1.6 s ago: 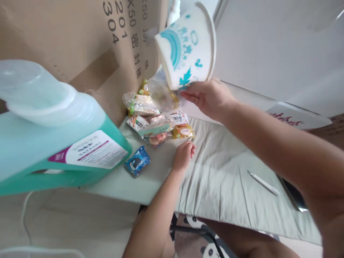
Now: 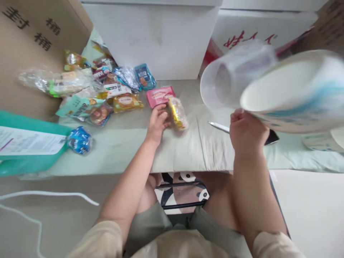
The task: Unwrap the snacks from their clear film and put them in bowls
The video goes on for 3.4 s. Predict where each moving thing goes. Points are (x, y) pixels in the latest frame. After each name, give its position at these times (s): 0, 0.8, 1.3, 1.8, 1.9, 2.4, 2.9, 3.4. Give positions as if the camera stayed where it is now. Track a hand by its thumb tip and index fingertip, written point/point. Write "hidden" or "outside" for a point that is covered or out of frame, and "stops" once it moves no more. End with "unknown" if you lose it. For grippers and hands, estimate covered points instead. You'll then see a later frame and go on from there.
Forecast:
white paper bowl with blue print: (296, 93) (192, 105) stops
clear plastic bowl: (236, 77) (236, 100) stops
yellow snack sticks in clear film: (178, 115) (163, 117) (158, 119) (160, 122) (159, 123) (168, 129) (172, 123) (178, 140)
white pen-shaped cutter: (221, 128) (221, 128) (221, 128) (211, 135) (208, 134) (184, 144) (189, 137) (196, 130)
left hand: (167, 112)/(166, 106) (167, 124)/(162, 115) (154, 125)/(154, 117) (149, 123)/(158, 117) (148, 124)/(156, 117) (161, 140)/(167, 120) (173, 152)/(171, 121) (180, 152)/(177, 125)
right hand: (243, 112)/(245, 113) (204, 117)/(202, 103) (205, 130)/(202, 123) (213, 137)/(210, 134) (208, 138)/(205, 133) (171, 149)/(174, 142) (174, 141)/(178, 145) (186, 132)/(183, 128)

